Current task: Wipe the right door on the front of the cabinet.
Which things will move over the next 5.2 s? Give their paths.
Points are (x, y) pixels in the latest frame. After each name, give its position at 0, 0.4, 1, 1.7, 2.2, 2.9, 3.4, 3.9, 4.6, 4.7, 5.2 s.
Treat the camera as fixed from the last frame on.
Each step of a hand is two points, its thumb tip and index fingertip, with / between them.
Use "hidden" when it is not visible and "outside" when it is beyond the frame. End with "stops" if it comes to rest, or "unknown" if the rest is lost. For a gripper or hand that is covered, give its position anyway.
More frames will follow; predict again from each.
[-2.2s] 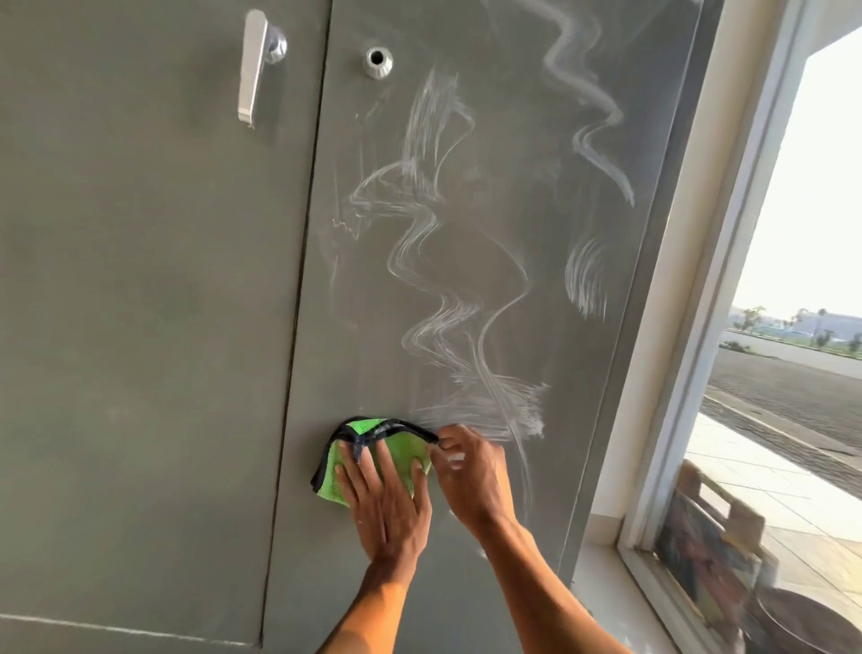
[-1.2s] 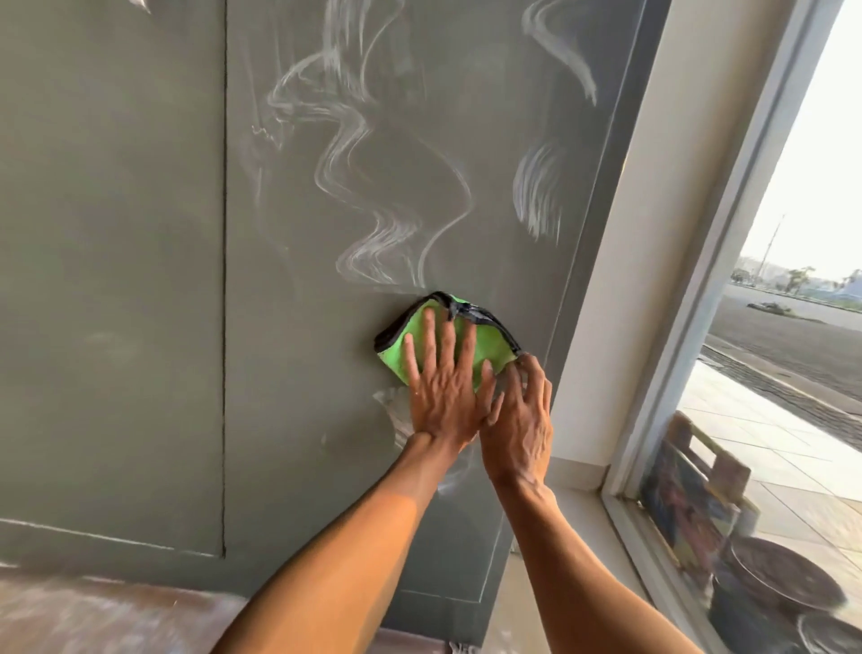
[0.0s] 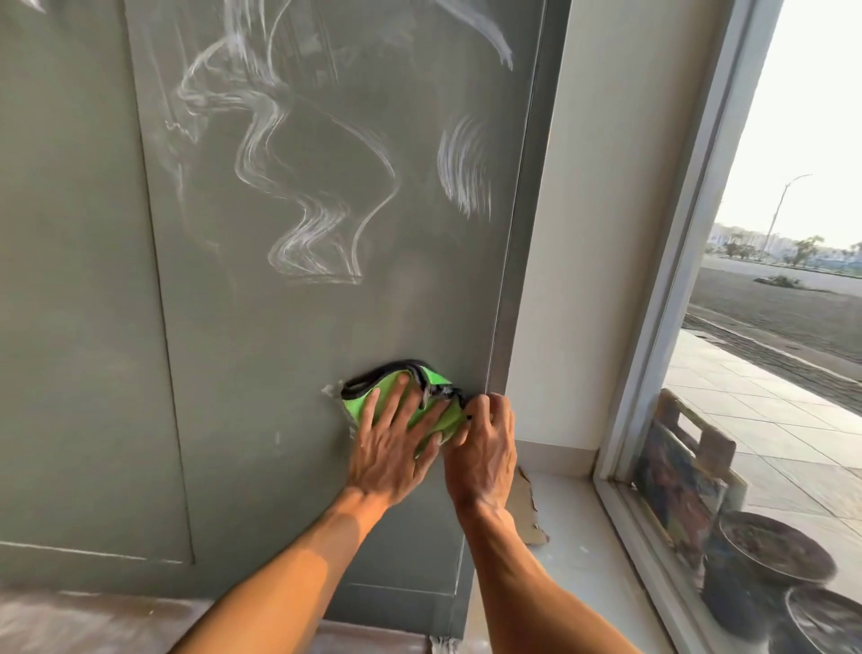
green cloth with black trim: (403, 403) (387, 391) (385, 412) (393, 415) (348, 425) (296, 459) (249, 468) (296, 365) (411, 354) (429, 356) (456, 369)
left hand: (436, 427)/(440, 387) (421, 433)/(421, 390) (428, 448)/(420, 404) (431, 449)/(432, 411) (385, 440)/(381, 402) (333, 474)/(322, 438) (283, 472)/(267, 456) (339, 383)/(319, 343) (456, 389)/(451, 339) (470, 392)/(466, 341) (440, 395)/(447, 348)
right hand: (465, 416)/(466, 413) (448, 397)/(455, 361) (437, 415)/(449, 368) (441, 427)/(451, 391) (401, 413)/(415, 375) (359, 425)/(363, 376) (332, 408)/(350, 364) (354, 381)/(377, 342) (460, 392)/(478, 348) (472, 393)/(490, 351) (461, 402)/(488, 368)

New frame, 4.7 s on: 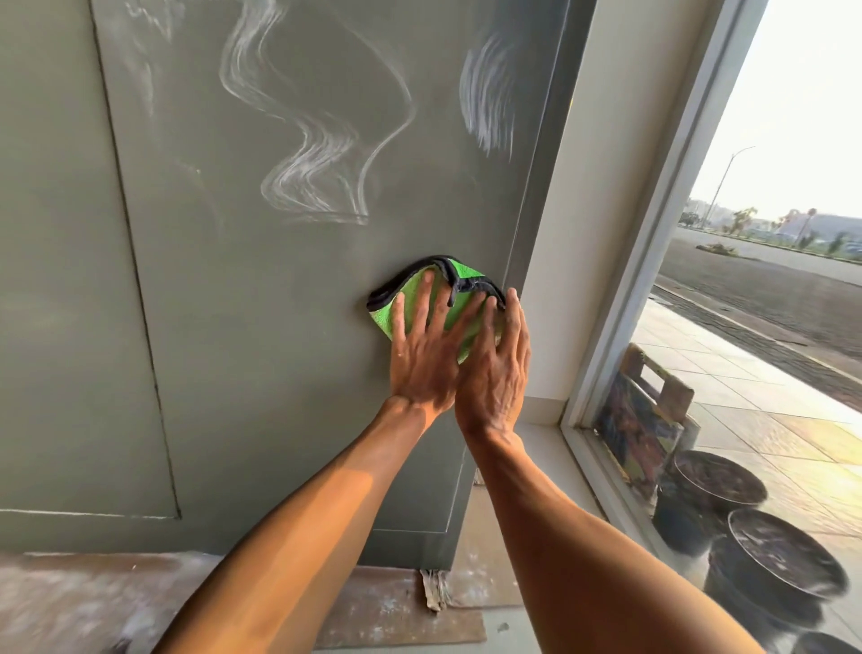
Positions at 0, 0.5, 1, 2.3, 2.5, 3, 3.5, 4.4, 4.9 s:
green cloth with black trim: (435, 305) (465, 318) (465, 297) (314, 84) (225, 103) (405, 39) (168, 151) outside outside
left hand: (476, 342)/(474, 290) (448, 344)/(457, 296) (305, 291)/(297, 235) (188, 231)/(147, 181) (190, 207)/(146, 151) (184, 197)/(132, 135) (141, 209)/(105, 151) (182, 176)/(140, 120) outside
right hand: (478, 343)/(500, 300) (469, 351)/(496, 318) (404, 293)/(444, 327) (254, 122)/(314, 76) (223, 148)/(231, 83) (347, 46)/(425, 53) (168, 156)/(176, 118) outside outside

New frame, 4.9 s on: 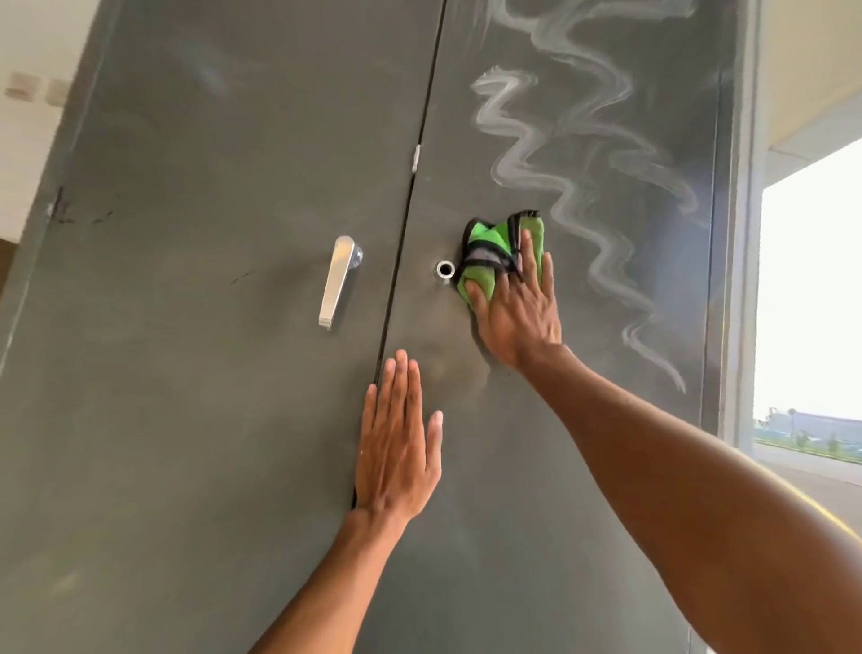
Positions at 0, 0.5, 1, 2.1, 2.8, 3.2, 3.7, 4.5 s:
green cloth with black trim: (500, 256) (424, 238) (425, 211) (556, 215) (627, 244) (545, 259) (686, 277) (565, 318)
left hand: (430, 411)/(407, 363) (423, 397)/(394, 351) (424, 387)/(389, 345) (476, 350)/(446, 305) (485, 337)/(464, 290) (506, 334)/(489, 291) (513, 348)/(499, 305) (498, 361)/(490, 317)
right hand: (466, 296)/(478, 260) (415, 270)/(429, 239) (419, 234)/(439, 197) (522, 230)/(555, 202) (600, 258)/(632, 240) (526, 288)/(539, 256) (651, 279)/(684, 275) (535, 347)/(558, 311)

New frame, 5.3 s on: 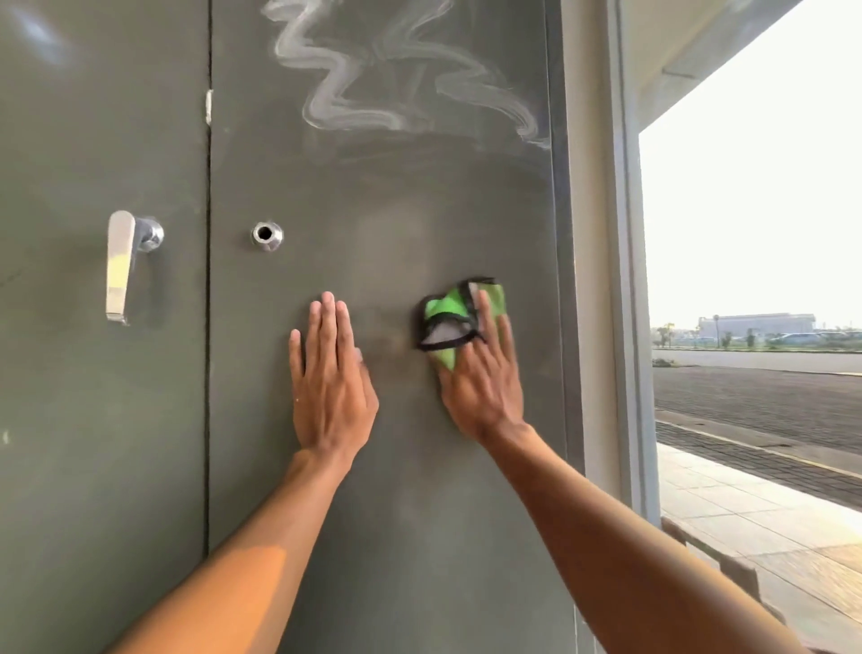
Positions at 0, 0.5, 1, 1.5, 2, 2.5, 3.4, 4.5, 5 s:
green cloth with black trim: (461, 321) (540, 375) (565, 389) (563, 544) (541, 551) (329, 368) (264, 460) (267, 331) (234, 170)
left hand: (344, 354)/(328, 307) (382, 368)/(371, 320) (404, 385)/(396, 339) (437, 527)/(428, 478) (427, 528)/(411, 479) (268, 452)/(239, 407) (164, 469)/(151, 419) (171, 396)/(169, 340) (196, 319)/(174, 271)
right hand: (438, 351)/(455, 308) (506, 388)/(533, 334) (532, 408)/(566, 360) (529, 574)/(553, 520) (507, 573)/(523, 521) (301, 409)/(313, 350) (268, 508)/(238, 454) (262, 358)/(273, 321) (207, 211)/(232, 165)

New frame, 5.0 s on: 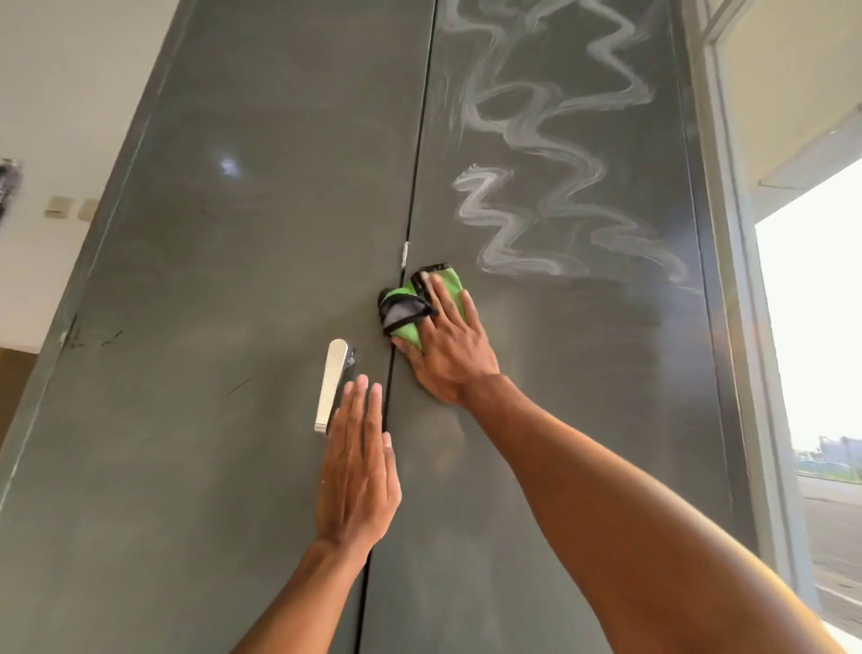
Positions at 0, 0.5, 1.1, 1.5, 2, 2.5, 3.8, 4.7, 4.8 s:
green cloth with black trim: (422, 306) (401, 293) (512, 238) (510, 241) (645, 254) (521, 241) (505, 181) (598, 167) (584, 164)
left hand: (380, 434)/(369, 390) (403, 396)/(377, 354) (443, 265)/(426, 224) (446, 274)/(426, 237) (440, 280)/(422, 245) (440, 280)/(423, 244) (409, 261)/(399, 224) (400, 259)/(392, 220) (395, 259)/(386, 216)
right hand: (399, 340)/(417, 299) (389, 324)/(396, 280) (487, 257)/(509, 225) (486, 262)/(512, 226) (617, 266)/(641, 254) (502, 259)/(519, 233) (481, 197)/(513, 188) (565, 181)/(604, 173) (552, 180)/(589, 170)

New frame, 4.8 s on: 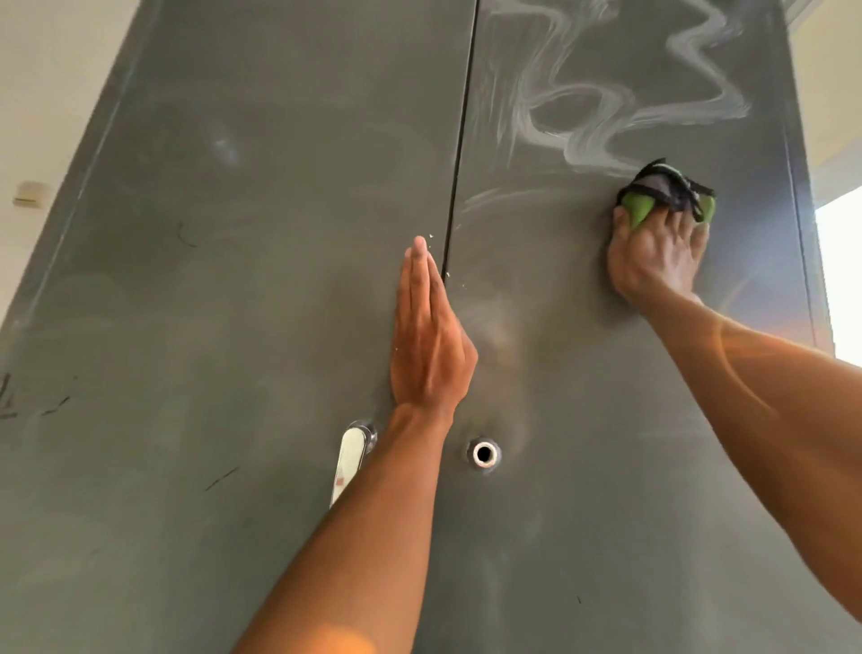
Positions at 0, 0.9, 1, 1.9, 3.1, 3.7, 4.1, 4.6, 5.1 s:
green cloth with black trim: (665, 196) (445, 308) (443, 316) (551, 425) (529, 447) (513, 436) (529, 495) (560, 504) (556, 497)
left hand: (426, 314)/(415, 256) (385, 349)/(370, 291) (378, 350)/(364, 291) (528, 416)/(531, 405) (512, 417)/(514, 390) (419, 369)/(415, 338) (429, 381)/(406, 374) (426, 431)/(420, 428) (505, 391)/(530, 392)
right hand: (624, 213)/(669, 201) (427, 353)/(426, 297) (425, 352)/(428, 308) (569, 339)/(509, 392) (573, 401)/(577, 422) (639, 473)/(637, 478) (671, 487)/(642, 472) (652, 446)/(656, 441) (534, 404)/(532, 401)

